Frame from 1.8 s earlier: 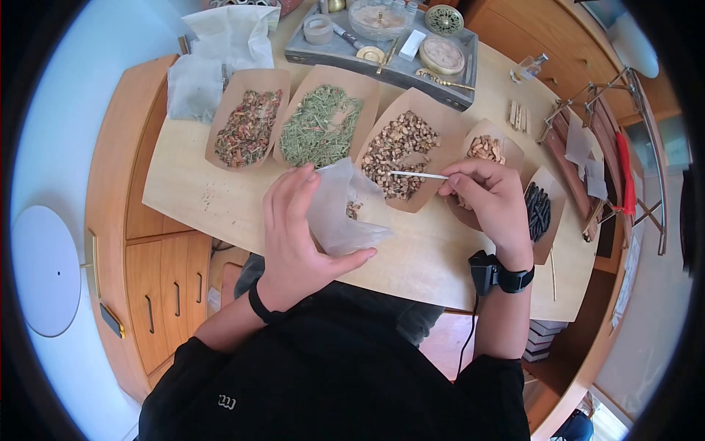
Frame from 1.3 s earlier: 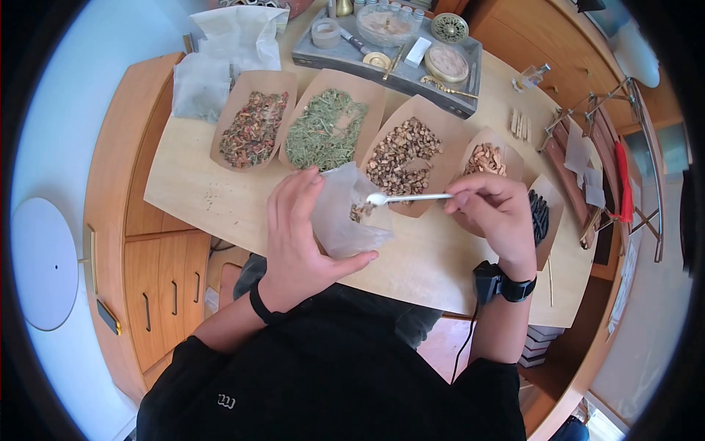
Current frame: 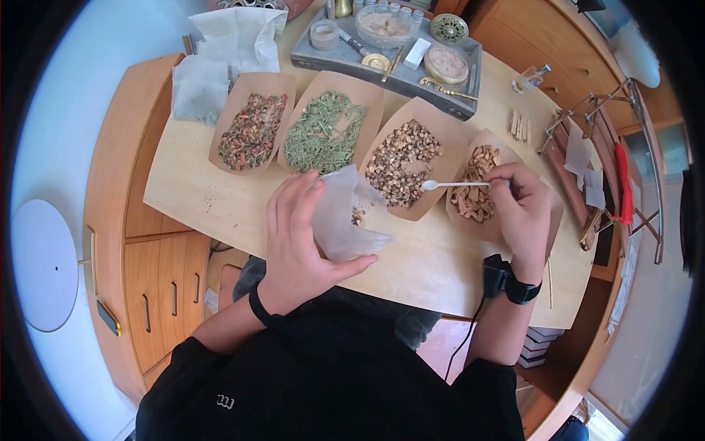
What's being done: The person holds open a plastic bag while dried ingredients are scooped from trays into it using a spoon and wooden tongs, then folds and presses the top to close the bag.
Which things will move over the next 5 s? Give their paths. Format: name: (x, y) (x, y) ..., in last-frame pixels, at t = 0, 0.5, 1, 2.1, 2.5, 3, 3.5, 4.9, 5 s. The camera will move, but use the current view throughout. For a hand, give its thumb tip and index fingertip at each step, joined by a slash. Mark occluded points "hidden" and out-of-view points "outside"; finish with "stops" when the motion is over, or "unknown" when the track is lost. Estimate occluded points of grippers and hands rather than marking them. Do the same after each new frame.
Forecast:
translucent white bag: (348, 216) (347, 217) (348, 216) (342, 224) (334, 223) (339, 225) (343, 225) (354, 223) (355, 223)
small white spoon: (460, 184) (433, 179) (463, 165) (443, 171) (423, 183) (435, 179) (454, 171) (422, 199) (462, 174)
left hand: (365, 253)/(325, 181) (361, 251)/(321, 176) (362, 252)/(319, 178) (354, 251)/(309, 189) (348, 247)/(300, 195) (350, 248)/(311, 194) (352, 249)/(316, 195) (369, 257)/(325, 181) (370, 257)/(328, 183)
right hand: (490, 180)/(483, 176) (463, 179)/(452, 176) (489, 173)/(479, 166) (479, 183)/(471, 172) (459, 191)/(447, 181) (471, 190)/(460, 181) (488, 179)/(479, 169) (470, 191)/(456, 188) (491, 180)/(479, 173)

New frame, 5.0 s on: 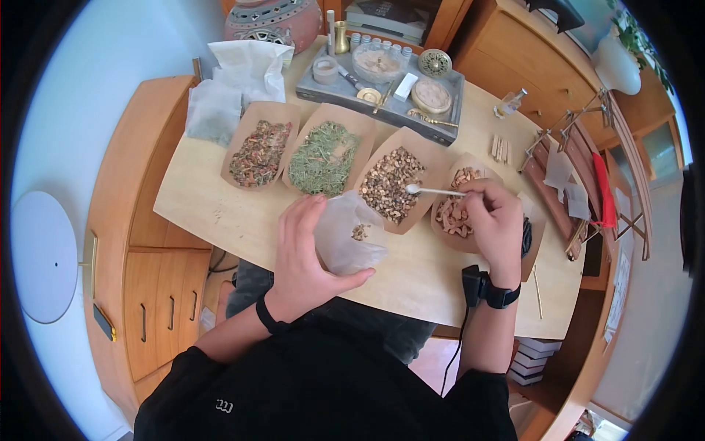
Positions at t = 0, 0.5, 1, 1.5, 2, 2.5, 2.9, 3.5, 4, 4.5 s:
small white spoon: (443, 192) (419, 202) (451, 195) (421, 200) (431, 180) (420, 196) (432, 194) (414, 207) (419, 201) (442, 196)
right hand: (469, 195)/(458, 191) (445, 201)/(435, 200) (475, 197)/(467, 192) (451, 200)/(440, 199) (459, 187)/(452, 182) (452, 197)/(440, 195) (457, 195)/(447, 192) (453, 201)/(440, 201) (444, 200)/(434, 200) (463, 194)/(453, 194)

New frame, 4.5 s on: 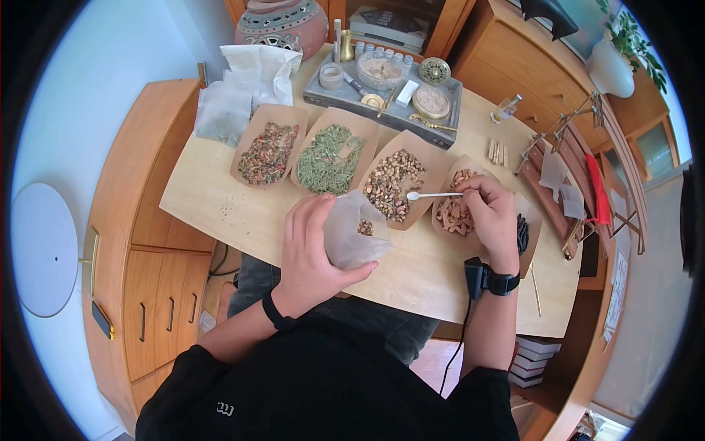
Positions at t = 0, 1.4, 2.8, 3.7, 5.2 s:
small white spoon: (442, 195) (413, 205) (409, 192) (442, 175) (433, 190)
right hand: (462, 193)/(453, 193) (445, 201)/(437, 195) (443, 196)/(436, 186) (463, 184)/(460, 178) (452, 196)/(449, 191)

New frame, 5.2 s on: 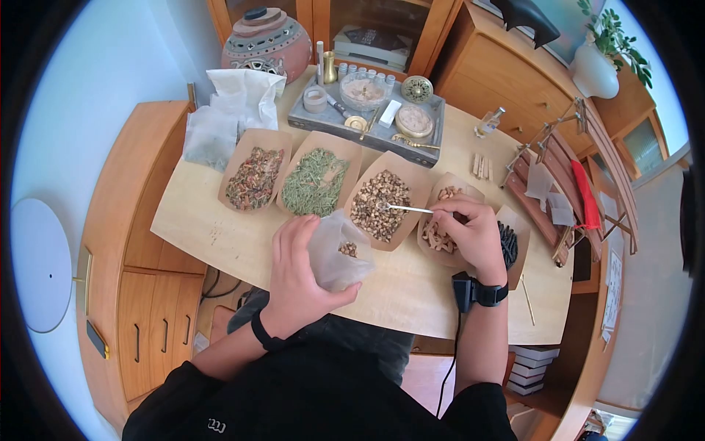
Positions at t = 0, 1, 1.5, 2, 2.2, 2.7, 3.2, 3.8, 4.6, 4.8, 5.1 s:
small white spoon: (418, 209) (418, 212) (423, 218) (407, 222) (428, 208) (403, 217) (434, 199) (400, 217) (427, 208) (426, 213) (436, 199)
right hand: (437, 215)/(433, 210) (438, 217)/(436, 211) (442, 222)/(440, 214) (428, 225)/(426, 219) (446, 214)/(445, 208) (421, 219)/(419, 216) (449, 208)/(447, 201) (420, 219)/(418, 216) (449, 211)/(447, 203) (446, 215)/(444, 207) (455, 205)/(454, 198)

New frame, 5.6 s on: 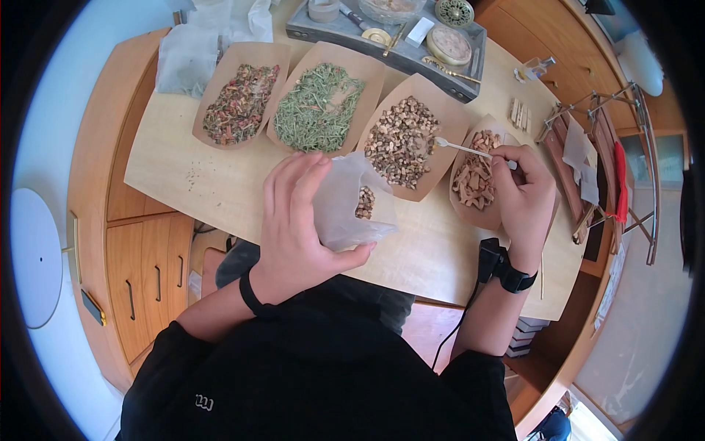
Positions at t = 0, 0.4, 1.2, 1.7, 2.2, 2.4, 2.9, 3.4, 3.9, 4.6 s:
small white spoon: (475, 152) (452, 168) (441, 169) (441, 162) (438, 160) (423, 186) (432, 167) (435, 168) (433, 185) (433, 172)
right hand: (497, 160)/(496, 152) (478, 170)/(474, 165) (461, 173)/(456, 169) (461, 167)/(459, 162) (460, 164)/(454, 165) (457, 177)/(453, 172) (452, 175)/(451, 169) (449, 175)/(446, 167) (456, 190)/(452, 177) (449, 183)/(448, 172)

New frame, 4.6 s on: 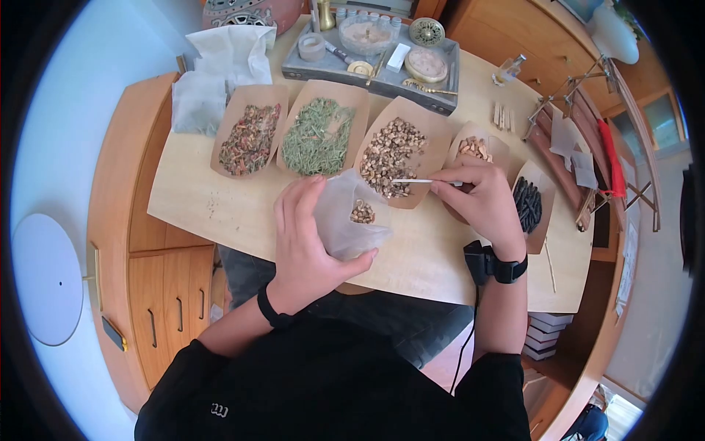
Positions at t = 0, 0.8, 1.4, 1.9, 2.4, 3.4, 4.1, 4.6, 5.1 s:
small white spoon: (422, 181) (425, 187) (423, 175) (434, 173) (423, 177) (422, 181) (421, 179) (442, 164) (426, 179)
right hand: (437, 188)/(436, 179) (446, 190)/(441, 179) (435, 181)/(433, 175) (451, 184)/(447, 173) (436, 184)/(433, 175) (435, 186)/(432, 177) (435, 183)/(432, 173) (456, 175)/(453, 166) (439, 185)/(437, 176)

